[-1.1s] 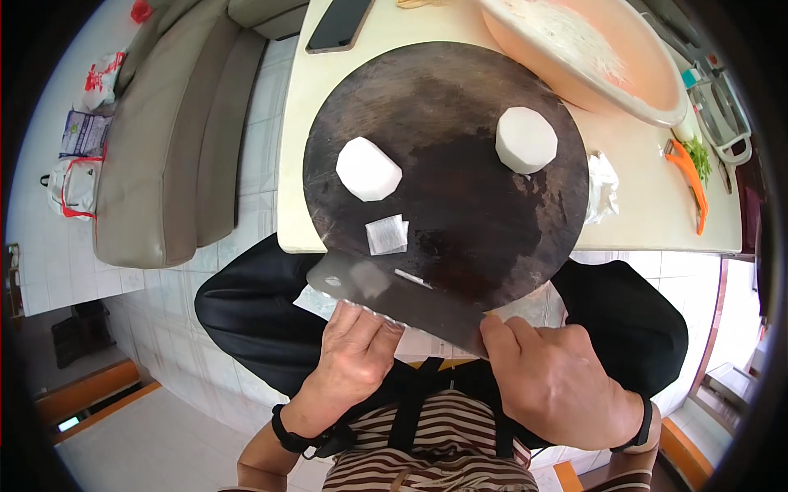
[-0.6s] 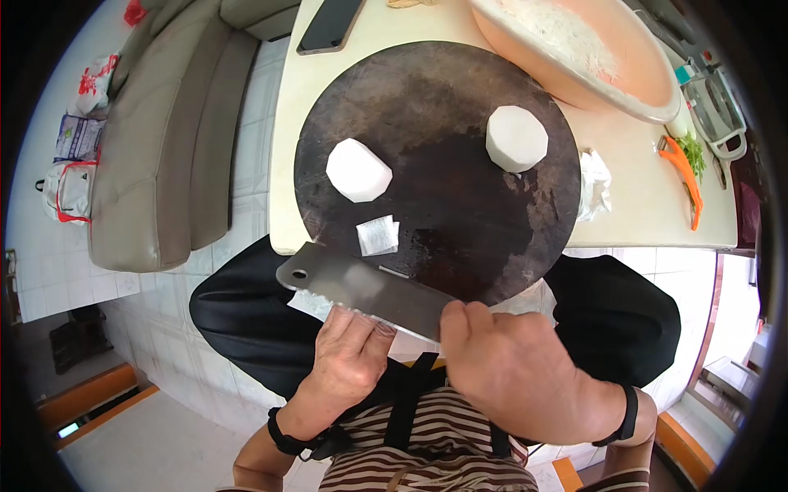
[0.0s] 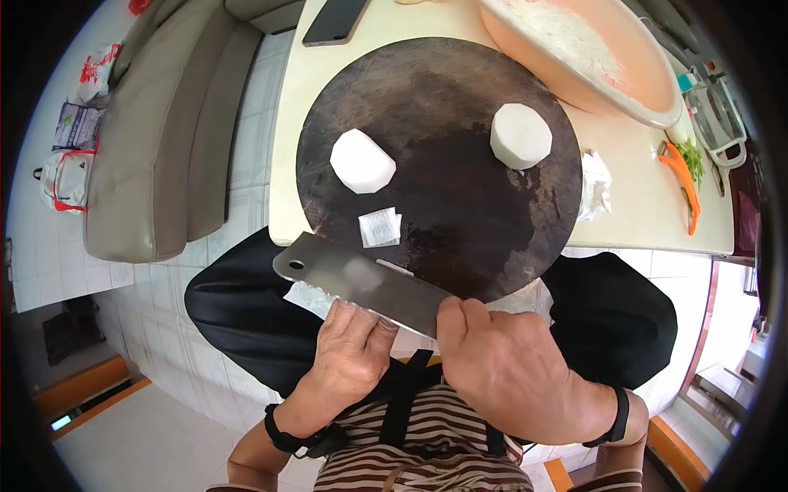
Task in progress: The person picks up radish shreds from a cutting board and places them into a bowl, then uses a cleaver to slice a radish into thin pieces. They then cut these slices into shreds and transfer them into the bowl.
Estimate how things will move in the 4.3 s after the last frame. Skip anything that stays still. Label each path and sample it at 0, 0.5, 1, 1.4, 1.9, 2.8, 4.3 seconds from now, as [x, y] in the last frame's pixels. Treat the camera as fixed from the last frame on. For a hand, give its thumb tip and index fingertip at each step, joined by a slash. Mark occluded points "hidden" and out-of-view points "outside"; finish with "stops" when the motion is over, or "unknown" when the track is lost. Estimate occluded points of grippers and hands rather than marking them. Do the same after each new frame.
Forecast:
steel cleaver: [366, 284] [378, 297] [380, 298] [364, 283] [365, 295] [377, 298] [375, 301]
right hand: [474, 346]/[472, 324] [478, 356]/[478, 337] [484, 360]/[483, 337] [470, 350]/[471, 327] [469, 354]/[468, 332] [480, 358]/[480, 337] [477, 361]/[476, 347]

